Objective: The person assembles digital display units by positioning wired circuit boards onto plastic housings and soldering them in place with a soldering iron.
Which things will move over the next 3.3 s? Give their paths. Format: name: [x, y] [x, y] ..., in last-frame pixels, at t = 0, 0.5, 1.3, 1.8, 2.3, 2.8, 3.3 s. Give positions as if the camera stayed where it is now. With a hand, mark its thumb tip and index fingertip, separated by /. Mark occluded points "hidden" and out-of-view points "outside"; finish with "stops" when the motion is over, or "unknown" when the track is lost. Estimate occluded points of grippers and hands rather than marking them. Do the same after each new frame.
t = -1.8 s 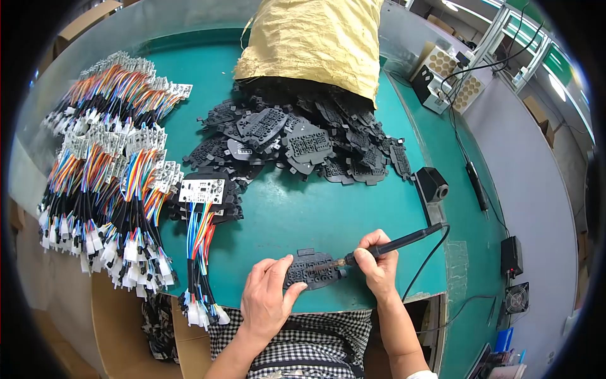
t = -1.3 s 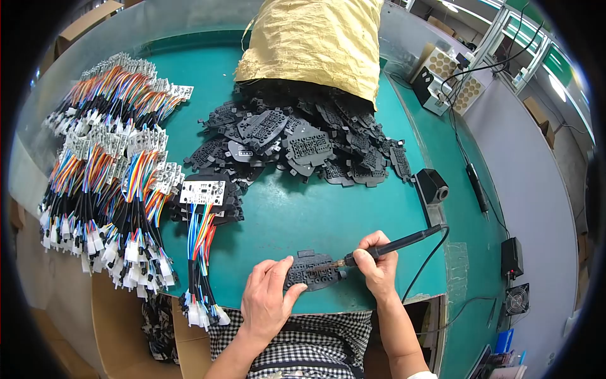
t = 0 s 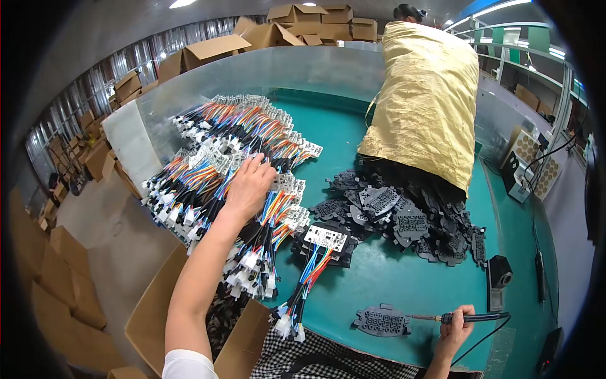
white circuit board with colored wires: [262, 174] [227, 160] [384, 321] stops
left hand: [263, 181]/[271, 172] [200, 176]/[214, 142] [367, 327]/[380, 320] [363, 328]/[379, 320] [364, 323]/[381, 314] [364, 323]/[382, 314] [397, 348]/[391, 320]

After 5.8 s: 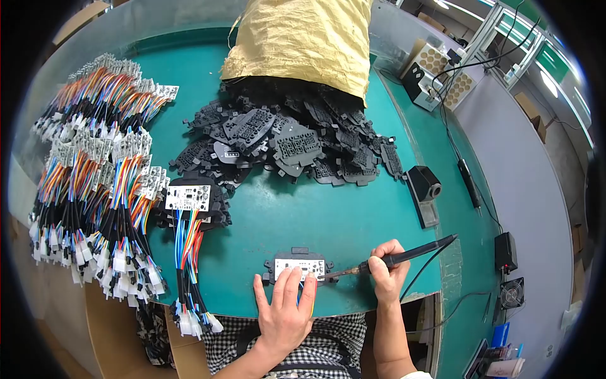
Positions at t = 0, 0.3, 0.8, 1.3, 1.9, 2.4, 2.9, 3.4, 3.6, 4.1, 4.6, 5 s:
black soldering iron: hidden [394, 258] [374, 239] [373, 239] [373, 241] [376, 243] [381, 243] [347, 241] stops

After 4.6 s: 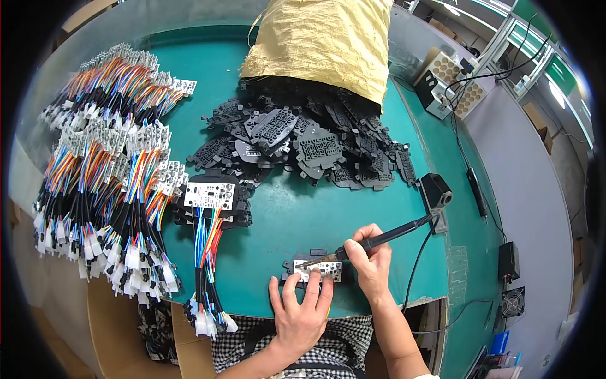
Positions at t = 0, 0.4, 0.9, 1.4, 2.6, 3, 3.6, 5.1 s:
black soldering iron: [365, 245] [365, 246] [390, 245] [389, 252] [369, 255] [369, 255] [368, 255] [428, 254]
right hand: [348, 242]/[355, 243] [347, 243]/[355, 244] [379, 239]/[383, 242] [373, 246]/[381, 249] [351, 252]/[360, 252] [351, 252]/[360, 253] [350, 253]/[359, 252] [429, 242]/[426, 248]

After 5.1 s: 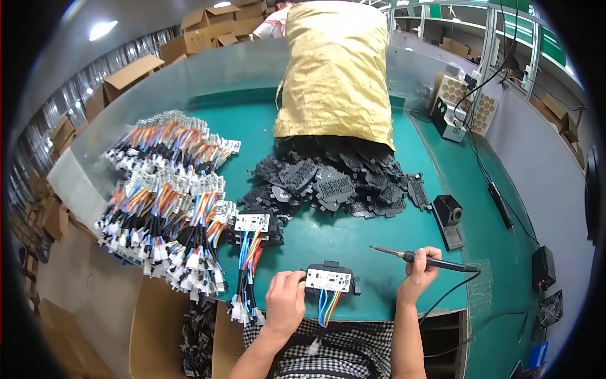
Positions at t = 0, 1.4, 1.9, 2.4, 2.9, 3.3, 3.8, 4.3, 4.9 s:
black soldering iron: [422, 260] [413, 257] [414, 256] [414, 257] [421, 255] [439, 256] [414, 260] [394, 262] [391, 264]
black plastic display housing: [329, 279] [228, 262] [245, 220] [255, 223] stops
white circuit board with colored wires: [328, 280] [230, 280] [241, 220] [250, 223] stops
black plastic display housing: [334, 188] [334, 188] [334, 188] [334, 188] [333, 185] [329, 271] [350, 284] [346, 287] [347, 288]
left hand: [300, 285]/[301, 275] [224, 263]/[263, 255] [219, 216]/[219, 214] [237, 204]/[237, 203] [321, 180]/[317, 177] [367, 274]/[370, 272] [334, 299]/[336, 280] [328, 295]/[325, 266] [327, 294]/[326, 265]
right hand: [421, 249]/[421, 256] [408, 251]/[412, 240] [408, 251]/[412, 238] [407, 252]/[411, 240] [419, 249]/[420, 239] [444, 250]/[444, 243] [405, 253]/[408, 258] [378, 261]/[386, 262] [375, 263]/[383, 265]

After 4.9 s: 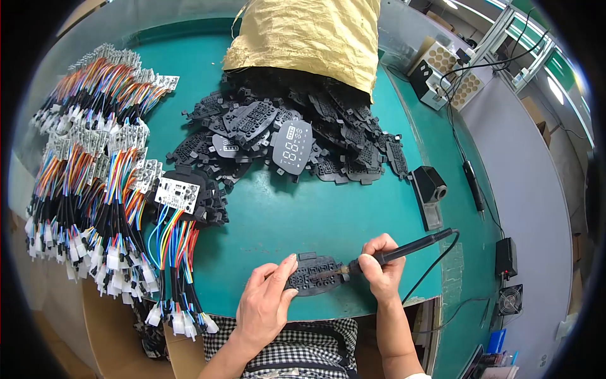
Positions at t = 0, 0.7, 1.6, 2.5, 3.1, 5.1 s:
black soldering iron: [381, 259] [379, 261] [405, 256] [406, 256] [413, 251] hidden
white circuit board with colored wires: hidden hidden [103, 129] hidden [315, 274] [308, 274]
left hand: [293, 293]/[292, 257] [294, 293]/[293, 258] [105, 146]/[110, 129] unknown
right hand: [359, 256]/[368, 258] [358, 258]/[368, 260] [405, 244]/[405, 249] [402, 245]/[405, 251] [407, 241]/[408, 246] unknown

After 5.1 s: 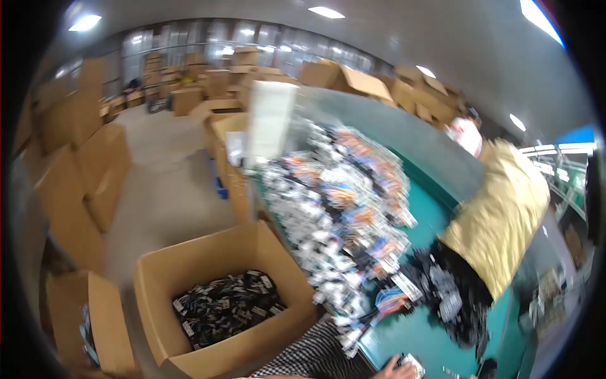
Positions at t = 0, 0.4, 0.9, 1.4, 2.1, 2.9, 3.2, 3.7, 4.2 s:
black soldering iron: hidden outside outside outside outside [462, 378] [457, 372] stops

